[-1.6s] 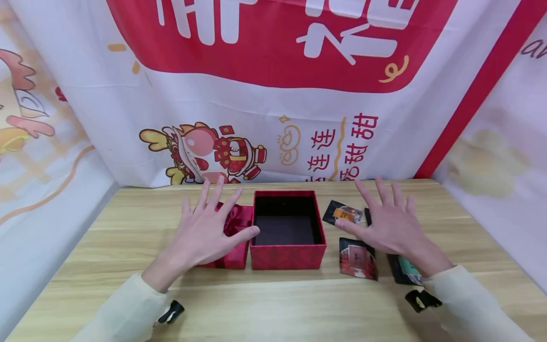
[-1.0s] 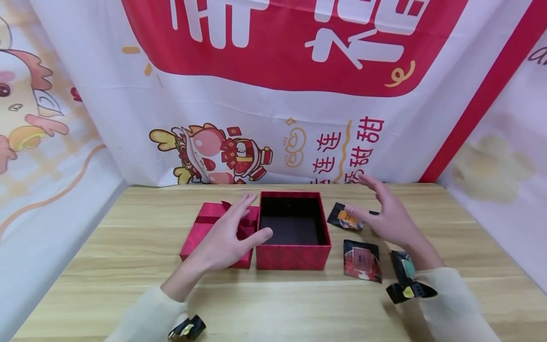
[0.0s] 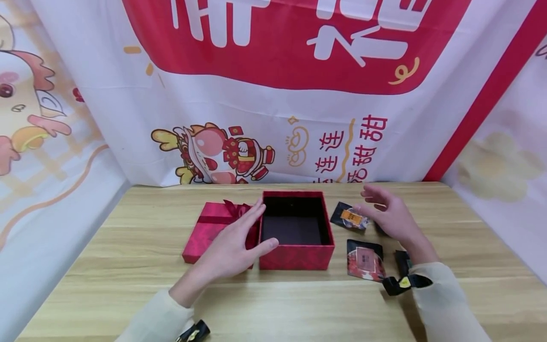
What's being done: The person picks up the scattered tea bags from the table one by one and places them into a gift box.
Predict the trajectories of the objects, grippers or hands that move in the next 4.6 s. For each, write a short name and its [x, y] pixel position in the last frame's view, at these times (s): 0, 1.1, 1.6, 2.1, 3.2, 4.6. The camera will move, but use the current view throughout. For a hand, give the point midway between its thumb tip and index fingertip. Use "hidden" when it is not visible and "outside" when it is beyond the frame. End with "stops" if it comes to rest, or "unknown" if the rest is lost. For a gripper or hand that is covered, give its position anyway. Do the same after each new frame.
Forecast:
black tea bag with orange label: [350, 218] [350, 217] [350, 218] [348, 215] [342, 193] [300, 207]
right hand: [355, 193] [346, 213] [346, 217] [344, 214] [340, 192] [295, 207]

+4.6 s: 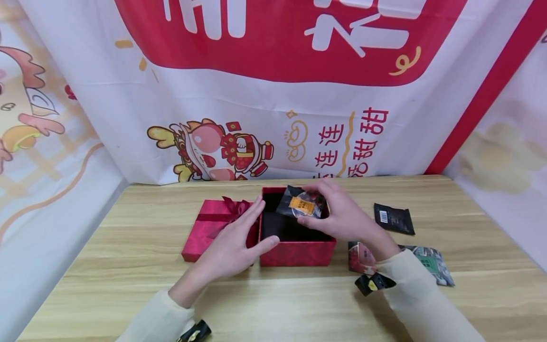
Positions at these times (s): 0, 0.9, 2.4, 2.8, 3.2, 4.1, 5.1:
black tea bag with orange label: [299, 203] [292, 217] [286, 230] stops
right hand: [295, 204] [286, 216] [317, 196] [358, 188] [393, 184] [387, 212] [388, 218]

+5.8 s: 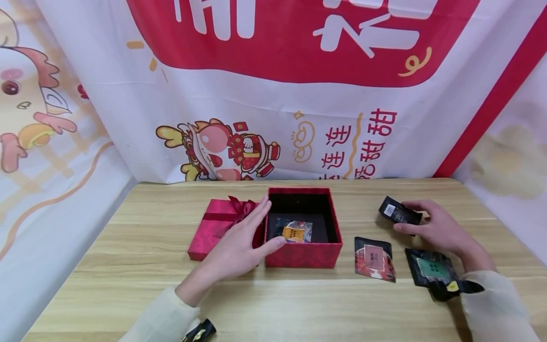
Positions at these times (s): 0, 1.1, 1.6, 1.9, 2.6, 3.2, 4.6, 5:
black tea bag with barcode: [400, 213] [382, 197] [371, 197] [364, 197] [338, 200] [308, 204] [300, 219] [296, 228]
right hand: [394, 213] [375, 198] [365, 198] [359, 198] [333, 200] [305, 204] [295, 217] [295, 216]

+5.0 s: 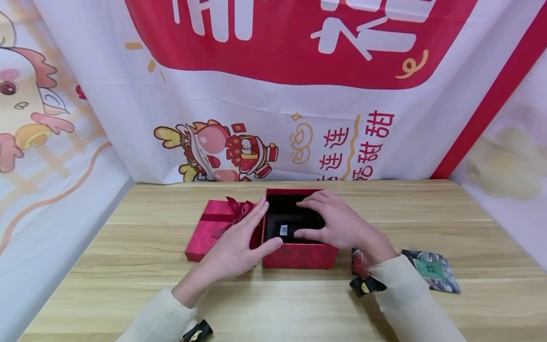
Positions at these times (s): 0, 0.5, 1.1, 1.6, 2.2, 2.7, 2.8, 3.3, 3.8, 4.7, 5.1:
black tea bag with red label: [359, 261] [359, 261] [359, 261] [359, 261] [359, 261] [372, 261] [372, 260] [371, 258] [370, 254] [359, 214] [339, 203]
right hand: [293, 217] [314, 201] [357, 212] [371, 230] [368, 254] [368, 259] [367, 259] [366, 259] [365, 254] [357, 216] [336, 205]

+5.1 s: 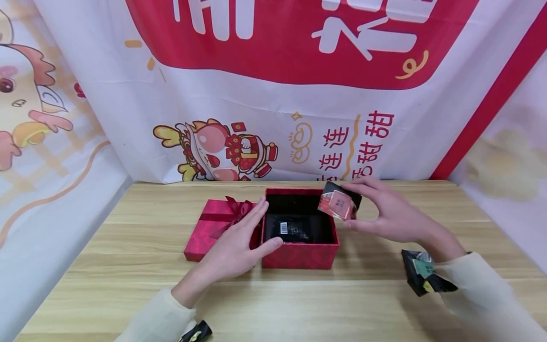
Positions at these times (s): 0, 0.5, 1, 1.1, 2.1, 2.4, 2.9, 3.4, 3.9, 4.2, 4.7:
black tea bag with red label: [339, 202] [305, 208] [296, 217] [295, 219] [297, 233] stops
black tea bag with green label: [421, 268] [421, 268] [421, 268] [421, 268] [421, 268] [421, 268] [421, 268] [421, 268] [421, 268] [421, 268] [433, 273]
right hand: [336, 204] [304, 210] [297, 218] [296, 219] [297, 218] [318, 211] [364, 221] [407, 239] [423, 264] [422, 270] [421, 269]

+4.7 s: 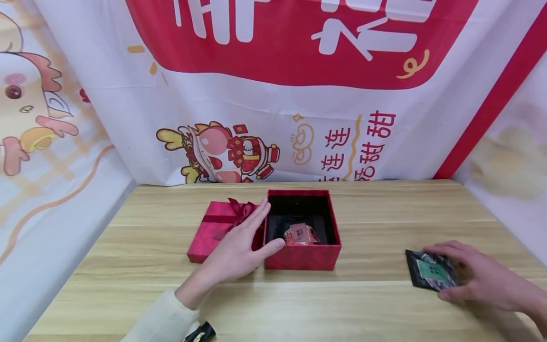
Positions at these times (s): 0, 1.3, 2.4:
black tea bag with green label: [432, 272] [365, 221] [308, 215]
right hand: [425, 270] [362, 219] [304, 213]

